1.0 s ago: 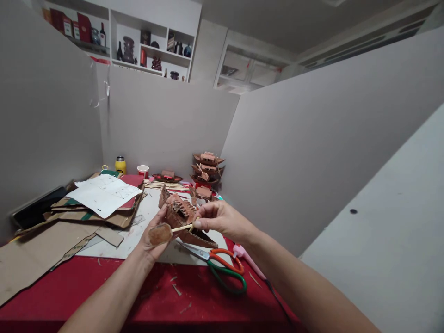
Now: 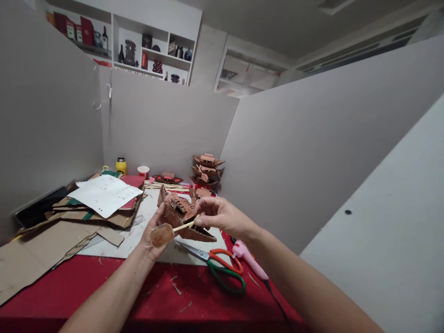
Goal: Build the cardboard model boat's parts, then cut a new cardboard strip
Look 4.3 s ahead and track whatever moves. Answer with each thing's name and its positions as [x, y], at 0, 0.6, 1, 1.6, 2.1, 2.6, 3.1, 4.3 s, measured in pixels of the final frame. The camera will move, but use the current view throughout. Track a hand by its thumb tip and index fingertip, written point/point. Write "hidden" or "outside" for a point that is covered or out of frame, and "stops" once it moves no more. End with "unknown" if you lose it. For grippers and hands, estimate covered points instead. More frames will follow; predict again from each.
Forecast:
brown cardboard model boat: [179, 213] [179, 213] [179, 213] [179, 212] [179, 213] [179, 213] [178, 213] [169, 210]
wooden stick oar with cardboard blade: [172, 230] [172, 232] [171, 229] [171, 225] [173, 236] [174, 236] [170, 233] [164, 223]
left hand: [166, 207]/[171, 199] [165, 206]/[171, 197] [164, 207]/[169, 198] [165, 206]/[172, 203] [165, 205]/[168, 197] [166, 204]/[170, 201] [164, 204]/[167, 198] [156, 202]/[162, 196]

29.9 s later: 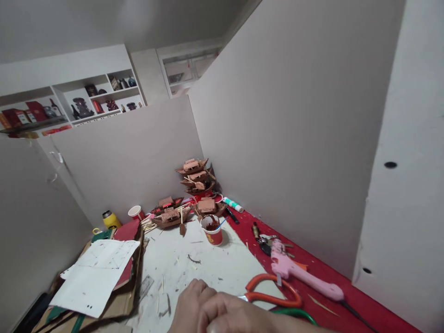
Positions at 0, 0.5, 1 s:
left hand: [212, 302]/[218, 305] [223, 313]/[223, 309] [223, 316]/[222, 302]
right hand: outside [210, 315]/[202, 328] [205, 284]/[201, 288]

